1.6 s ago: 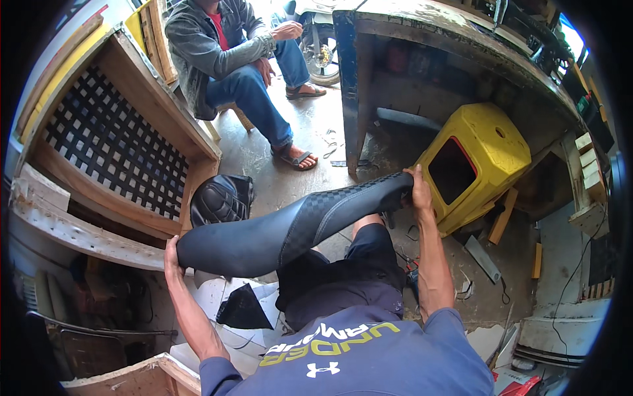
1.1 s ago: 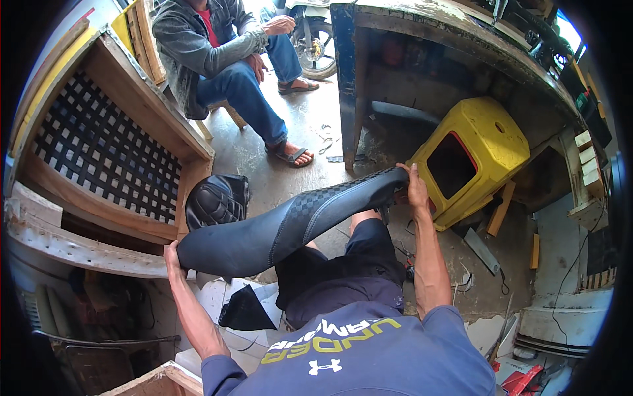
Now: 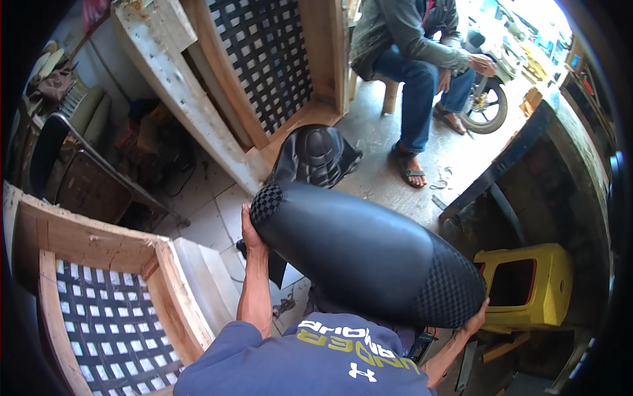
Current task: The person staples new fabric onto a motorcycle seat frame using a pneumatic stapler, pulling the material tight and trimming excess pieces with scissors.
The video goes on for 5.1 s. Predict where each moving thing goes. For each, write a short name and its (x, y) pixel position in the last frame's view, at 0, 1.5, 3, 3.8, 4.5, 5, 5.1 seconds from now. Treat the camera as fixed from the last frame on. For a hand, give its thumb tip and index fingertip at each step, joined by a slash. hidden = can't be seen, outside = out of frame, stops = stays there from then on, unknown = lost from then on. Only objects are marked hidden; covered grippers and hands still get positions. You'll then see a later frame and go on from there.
black motorcycle seat: (366, 259) (390, 249) (391, 244) (398, 252) (403, 259) (394, 247) (393, 244)
left hand: (245, 204)/(268, 197) (324, 186)/(330, 192) (320, 198)/(324, 205) (418, 317)/(408, 319) (418, 337)/(420, 324) (404, 319)/(402, 308) (403, 317)/(400, 304)
right hand: (488, 299)/(479, 292) (500, 282)/(504, 277) (450, 207)/(455, 213) (461, 225)/(443, 215) (440, 281)/(421, 266) (418, 332)/(430, 332) (407, 346)/(426, 347)

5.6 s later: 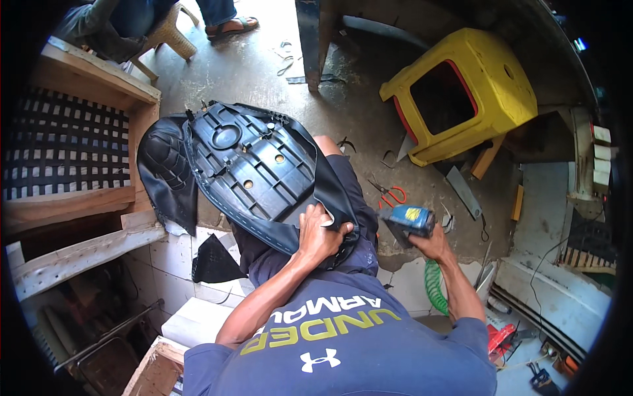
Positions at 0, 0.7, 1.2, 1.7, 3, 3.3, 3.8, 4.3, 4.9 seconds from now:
black motorcycle seat: (265, 180) (265, 172) (265, 169) (266, 169) (266, 167) (266, 167) (262, 167) (255, 168) (230, 164)
blue pneumatic stapler: (409, 222) (377, 235) (391, 239) (366, 247) (363, 227) (357, 226) (412, 196) (395, 224) (395, 224)
left hand: (349, 228)/(334, 218) (354, 223)/(341, 212) (350, 234)/(342, 216) (346, 228)/(346, 215) (342, 223)/(342, 214) (340, 223)/(341, 214) (337, 216)/(336, 205) (300, 189)/(309, 181) (271, 150)/(280, 173)
right hand: (409, 237)/(407, 231) (393, 245)/(387, 226) (388, 256)/(391, 244) (371, 259)/(375, 243) (363, 242)/(378, 238) (361, 243)/(377, 238) (409, 206)/(417, 197) (319, 174)/(322, 145) (284, 213)/(287, 168)

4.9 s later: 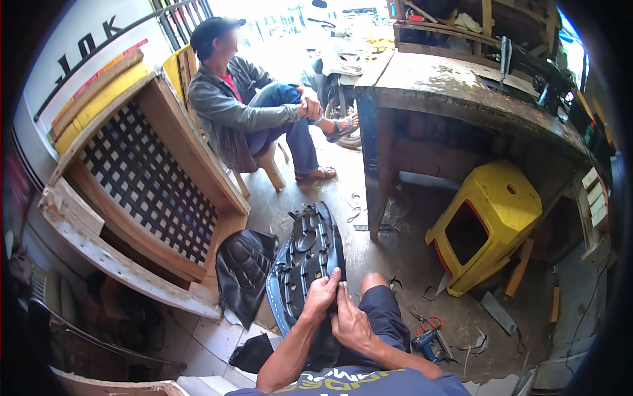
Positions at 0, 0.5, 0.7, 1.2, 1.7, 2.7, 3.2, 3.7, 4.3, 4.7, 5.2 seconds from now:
black motorcycle seat: (307, 272) (317, 332) (319, 339) (341, 289) (329, 285) (328, 281) (327, 282) (335, 263) (343, 227) (336, 233) (320, 228)
left hand: (336, 270)/(339, 288) (267, 330)/(264, 340) (262, 331)/(255, 335) (301, 257)/(297, 261) (304, 285)/(307, 270) (296, 264)/(285, 250) (300, 262)/(291, 264) (281, 235)/(280, 245) (266, 223)/(270, 235) (271, 231)/(279, 236) (256, 237)/(265, 248)
right hand: (336, 314)/(345, 283) (325, 287)/(325, 263) (322, 308)/(330, 309) (326, 263)/(333, 266) (316, 269)/(317, 265) (303, 254)/(311, 253) (298, 256)/(310, 253) (300, 271)/(304, 250) (289, 258)/(290, 237) (254, 357)/(236, 348) (356, 229)/(383, 213)

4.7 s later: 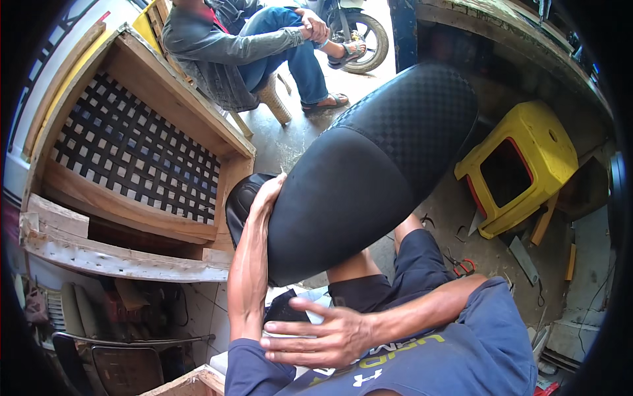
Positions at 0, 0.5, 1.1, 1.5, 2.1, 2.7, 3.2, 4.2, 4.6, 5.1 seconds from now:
black motorcycle seat: (364, 168) (349, 165) (314, 233) (325, 241) (355, 230) (364, 228) stops
blue pneumatic stapler: (472, 291) (472, 291) (472, 291) (472, 291) (460, 290) (457, 244) (420, 262) (407, 251) (408, 246) (409, 237)
left hand: (286, 174)/(296, 178) (269, 184)/(281, 194) (295, 303)/(308, 314) (383, 278)/(386, 254) (390, 270)/(396, 245) (395, 265)/(401, 242) (393, 260)/(400, 242) stops
right hand: (296, 342)/(274, 339) (402, 167)/(429, 147) (341, 225)/(335, 209) (378, 212)/(369, 208) (453, 311)/(467, 293) (456, 255)/(457, 250) (427, 266)/(434, 260) (422, 255)/(432, 245) (420, 249)/(431, 240) (419, 241)/(431, 231)

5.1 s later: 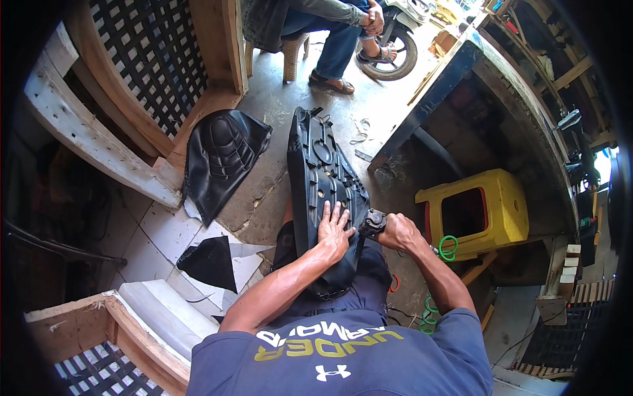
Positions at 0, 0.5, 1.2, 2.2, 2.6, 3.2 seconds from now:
black motorcycle seat: (326, 198) (326, 199) (326, 198) (308, 196) (314, 189) (319, 193)
blue pneumatic stapler: (374, 223) (377, 216) (377, 210) (408, 296) stops
left hand: (343, 240)/(353, 230) (342, 239)/(352, 230) (342, 239)/(351, 230) (328, 255)/(336, 234) (333, 255)/(341, 233) (336, 248)/(343, 229)
right hand: (377, 232)/(388, 229) (378, 227)/(388, 224) (377, 219)/(390, 217) (398, 245)/(404, 238) (508, 76)/(504, 76) (504, 118)/(509, 107)

